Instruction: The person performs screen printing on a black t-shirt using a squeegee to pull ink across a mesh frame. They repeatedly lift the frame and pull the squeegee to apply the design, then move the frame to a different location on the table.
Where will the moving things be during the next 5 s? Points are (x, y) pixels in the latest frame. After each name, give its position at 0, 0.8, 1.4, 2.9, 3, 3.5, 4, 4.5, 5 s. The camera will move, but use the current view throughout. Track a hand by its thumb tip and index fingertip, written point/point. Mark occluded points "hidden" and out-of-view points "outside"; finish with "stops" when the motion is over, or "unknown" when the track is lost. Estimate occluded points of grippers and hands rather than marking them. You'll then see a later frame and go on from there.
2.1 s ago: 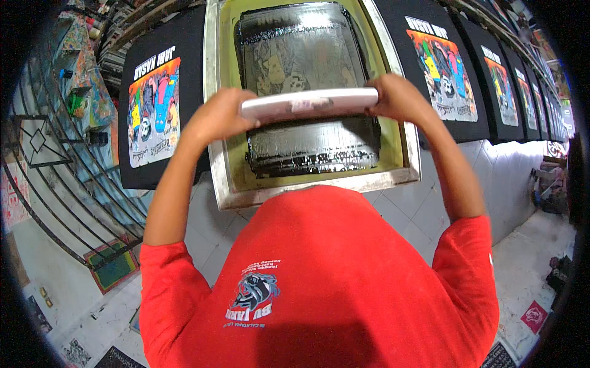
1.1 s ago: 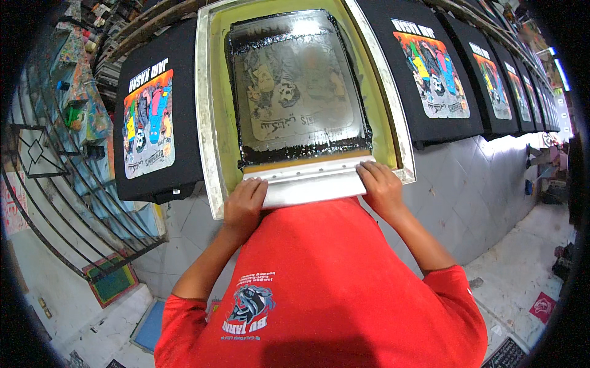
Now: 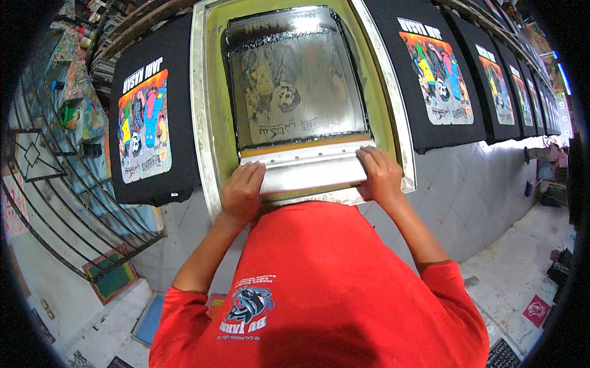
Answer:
aluminum-handled squeegee: (311, 168) (282, 19) (310, 139) (209, 218) (192, 218) (170, 206) (174, 207) (177, 205) (173, 209)
screen printing frame with yellow-green mesh: (295, 83) (295, 83) (295, 83) (187, 122) (171, 130) (154, 127) (156, 128) (151, 131) (150, 134)
left hand: (258, 179)/(261, 165) (235, 37)/(238, 27) (246, 161)/(255, 140) (131, 213)/(140, 214) (123, 213)/(132, 215) (112, 203)/(121, 205) (114, 201)/(122, 204) (117, 206)/(114, 203) (140, 233)/(133, 219)
right hand: (365, 166)/(361, 152) (330, 20)/(327, 12) (377, 139)/(367, 123) (300, 184)/(314, 181) (271, 188)/(285, 185) (230, 177)/(255, 175) (240, 175)/(257, 175) (229, 184)/(246, 173) (196, 226)/(185, 207)

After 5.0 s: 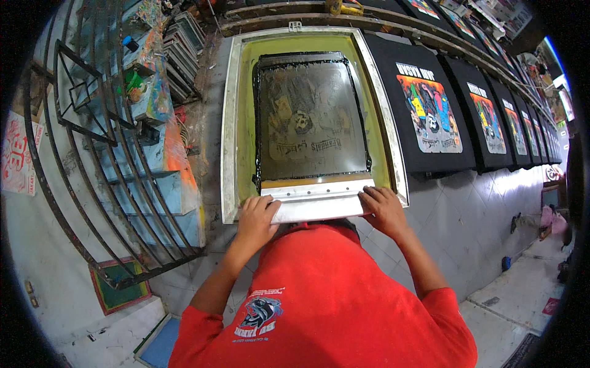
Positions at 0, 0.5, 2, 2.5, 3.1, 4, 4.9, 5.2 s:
aluminum-handled squeegee: (318, 201) (313, 131) (313, 180) (310, 193) (310, 152) (305, 68) (315, 196) (314, 193)
left hand: (276, 223)/(278, 203) (259, 139)/(267, 122) (258, 192)/(265, 174) (260, 207)/(268, 186) (261, 156)/(270, 137) (265, 73)/(270, 64) (270, 208)/(256, 186) (225, 179)/(229, 191)
right hand: (365, 214)/(363, 192) (362, 128)/(355, 116) (368, 185)/(361, 170) (358, 195)/(357, 184) (358, 143)/(352, 133) (348, 70)/(345, 62) (362, 206)/(376, 183) (397, 168)/(399, 175)

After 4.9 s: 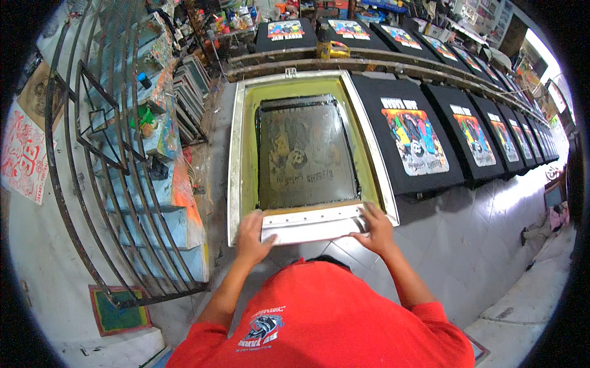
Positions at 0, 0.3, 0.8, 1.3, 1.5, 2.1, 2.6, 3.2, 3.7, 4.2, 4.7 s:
aluminum-handled squeegee: (313, 224) (312, 223) (246, 233) (178, 199) (179, 173) (188, 98) (205, 57) (233, 27) (251, 14) (259, 12) (279, 8)
screen printing frame with yellow-green mesh: (304, 152) (302, 151) (233, 148) (178, 135) (182, 112) (207, 58) (233, 27) (249, 2) outside outside outside
left hand: (272, 233)/(259, 213) (230, 209)/(234, 221) (163, 221)/(175, 227) (122, 191)/(130, 197) (125, 164)/(133, 171) (157, 85)/(160, 94) (197, 41)/(199, 48) (216, 7)/(219, 13) outside/(248, 3) outside outside/(298, 0)
right hand: (356, 228)/(367, 206) (387, 193)/(391, 200) (328, 189)/(334, 196) (229, 151)/(244, 164) (226, 124)/(240, 139) (230, 65)/(239, 79) (237, 37)/(241, 50) (266, 17)/(269, 27) (270, 12)/(277, 22) (259, 15)/(260, 21) (271, 5)/(270, 10)

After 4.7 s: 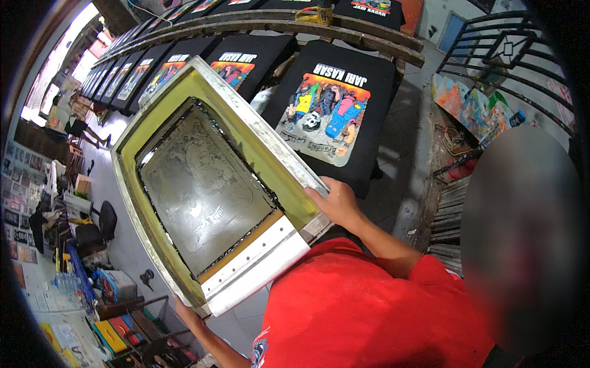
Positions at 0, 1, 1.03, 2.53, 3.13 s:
aluminum-handled squeegee: (254, 265) (249, 217) (252, 217) (298, 197) (298, 192)
screen printing frame with yellow-green mesh: (207, 186) (259, 133) (264, 132) (320, 125) (318, 121)
left hand: (172, 293)/(181, 287) (179, 174)/(183, 186) (183, 170)/(187, 184) (235, 149)/(228, 145) (251, 187)/(257, 170)
right hand: (306, 189)/(315, 185) (341, 221)/(345, 225) (346, 223)/(350, 228) (386, 206)/(394, 209) (334, 225)/(340, 203)

